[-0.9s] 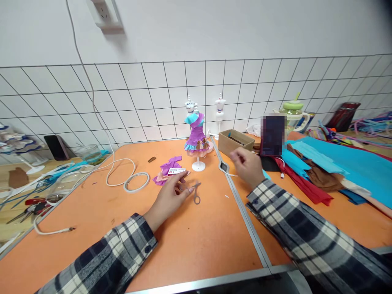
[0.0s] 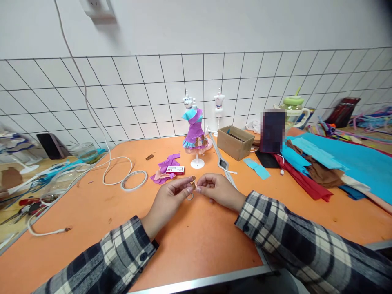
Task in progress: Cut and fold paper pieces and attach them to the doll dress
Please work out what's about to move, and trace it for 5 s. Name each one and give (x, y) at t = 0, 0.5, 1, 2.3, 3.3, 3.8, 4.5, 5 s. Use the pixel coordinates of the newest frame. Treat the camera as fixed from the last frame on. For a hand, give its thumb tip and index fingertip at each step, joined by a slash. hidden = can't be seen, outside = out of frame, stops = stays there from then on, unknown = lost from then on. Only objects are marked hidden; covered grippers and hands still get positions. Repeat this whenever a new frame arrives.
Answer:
folded peach and brown paper piece: (193, 182) (197, 187) (196, 188) (197, 189) (198, 193) stops
left hand: (194, 188)/(195, 178) (200, 192)/(197, 193) (200, 194)/(200, 192) (199, 194)/(197, 190) (198, 194)/(197, 194) (197, 189)/(194, 190) (197, 191)/(197, 184) (195, 190)/(195, 177)
right hand: (195, 189)/(197, 189) (198, 191)/(199, 192) (196, 192)/(201, 191) (198, 191)/(199, 191) (197, 191)/(196, 191) (198, 188)/(200, 190) stops

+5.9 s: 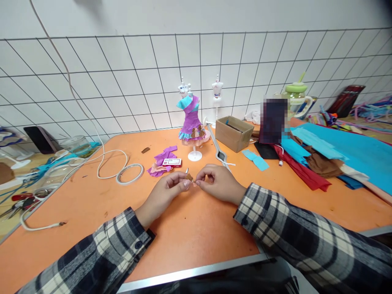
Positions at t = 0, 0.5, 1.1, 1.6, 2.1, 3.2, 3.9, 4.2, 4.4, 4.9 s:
folded peach and brown paper piece: (190, 178) (186, 179) (186, 178) (186, 179) (188, 180) (192, 181) (192, 188) (192, 187) (193, 181) (193, 187)
left hand: (192, 182)/(191, 182) (195, 184)/(183, 191) (194, 183)/(184, 191) (193, 185)/(183, 191) (193, 187)/(188, 194) (194, 184)/(192, 183) (193, 185)/(192, 190) (194, 186)/(193, 190) (196, 187)/(193, 181) (199, 191)/(196, 187)
right hand: (198, 183)/(196, 184) (196, 183)/(195, 183) (196, 182)/(196, 183) (197, 179)/(195, 181) (203, 178)/(195, 170) (197, 181)/(195, 182) (195, 184)/(193, 182) (193, 185)/(194, 185) (195, 182)/(196, 182) (195, 183)/(198, 183)

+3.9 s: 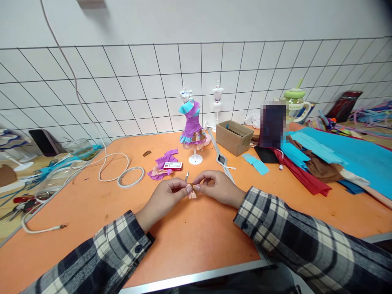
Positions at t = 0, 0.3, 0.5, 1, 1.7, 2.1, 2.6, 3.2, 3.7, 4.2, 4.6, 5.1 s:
folded peach and brown paper piece: (192, 191) (193, 191) (193, 185) (194, 190) (191, 184) (191, 184) (190, 182) (204, 164) (206, 163) (217, 151) stops
mini mannequin with purple paper dress: (193, 126) (193, 126) (193, 126) (193, 126) (193, 126) (193, 126) (193, 126) (192, 125) (194, 125) (204, 136) (209, 136) (212, 137)
left hand: (194, 188)/(192, 193) (195, 189)/(194, 193) (196, 191)/(194, 185) (199, 194)/(197, 190) (197, 190)/(195, 190) (196, 188)/(194, 190) (196, 186)/(195, 188) (199, 154)/(195, 154) (201, 154)/(198, 158) (207, 164)/(204, 167) (210, 165)/(207, 169) (212, 167)/(210, 170)
right hand: (196, 187)/(193, 186) (194, 189)/(195, 189) (195, 185)/(196, 185) (195, 186)/(199, 187) (194, 186)/(196, 184) (196, 182)/(196, 182) (194, 182)/(195, 181) (208, 162)/(209, 162) (208, 161)/(209, 161) (221, 150)/(220, 149) (221, 148)/(220, 147) (221, 149)/(227, 148)

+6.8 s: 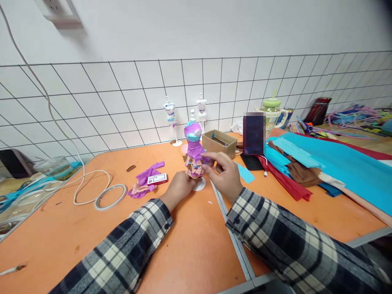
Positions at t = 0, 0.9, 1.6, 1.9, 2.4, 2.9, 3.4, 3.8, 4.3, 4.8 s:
folded peach and brown paper piece: (198, 167) (198, 167) (197, 168) (200, 168) (199, 168) (200, 169) (189, 157) (189, 158) (197, 163) (199, 161)
mini mannequin with purple paper dress: (195, 150) (196, 151) (196, 150) (198, 151) (196, 150) (198, 151) (181, 143) (182, 144) (191, 147) (190, 147)
left hand: (199, 179)/(198, 180) (198, 179)/(199, 179) (197, 178)/(197, 181) (199, 178)/(198, 182) (199, 178)/(197, 182) (199, 178)/(197, 184) (188, 169)/(186, 173) (189, 171)/(188, 175) (193, 180)/(193, 172) unknown
right hand: (205, 165)/(202, 158) (204, 164)/(206, 164) (202, 165)/(204, 166) (207, 164)/(207, 162) (207, 165)/(203, 163) (206, 169)/(206, 163) (205, 173)/(201, 172) (205, 173)/(202, 172) (205, 167)/(205, 160) (207, 160)/(204, 156)

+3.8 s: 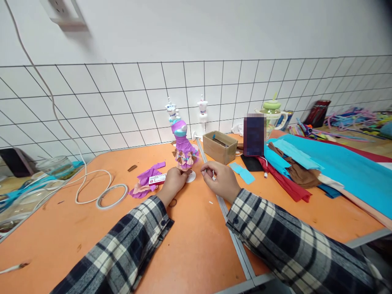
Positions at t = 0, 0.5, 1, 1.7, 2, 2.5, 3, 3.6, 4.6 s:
folded peach and brown paper piece: (189, 158) (197, 164) (199, 162) (199, 163) (198, 163) (199, 163) (194, 163) (195, 161) (191, 155)
mini mannequin with purple paper dress: (183, 145) (192, 147) (190, 147) (195, 149) (194, 149) (194, 149) (189, 147) (191, 147) (185, 142)
left hand: (190, 171)/(189, 175) (194, 181)/(194, 172) unknown
right hand: (205, 173)/(202, 172) (206, 167)/(206, 161) (208, 160)/(204, 157) (205, 161)/(204, 159) (205, 162)/(203, 163) (206, 160)/(204, 162) (206, 168)/(199, 164) (205, 168)/(199, 158) (208, 173)/(202, 172)

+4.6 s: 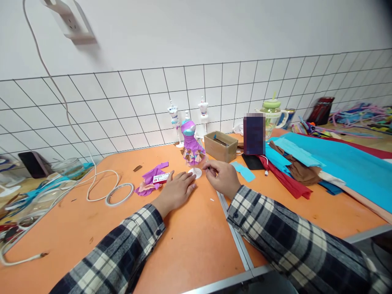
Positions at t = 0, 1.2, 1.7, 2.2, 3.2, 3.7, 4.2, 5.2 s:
white tape roll: (119, 194) (121, 194) (120, 195) (121, 178) (117, 192) stops
peach paper strip: (147, 187) (147, 187) (147, 187) (147, 187) (147, 183) (140, 180) (148, 185) (171, 197)
left hand: (195, 185)/(198, 179) (130, 205)/(127, 197) (124, 203)/(120, 204) (121, 177)/(124, 179) (151, 184)/(150, 184) (138, 181)/(137, 181) unknown
right hand: (209, 171)/(203, 170) (215, 170)/(211, 169) (224, 170)/(219, 172) (217, 173)/(210, 174) (207, 183)/(196, 182) (205, 183)/(197, 183) (205, 184)/(198, 184) (179, 199)/(184, 196)

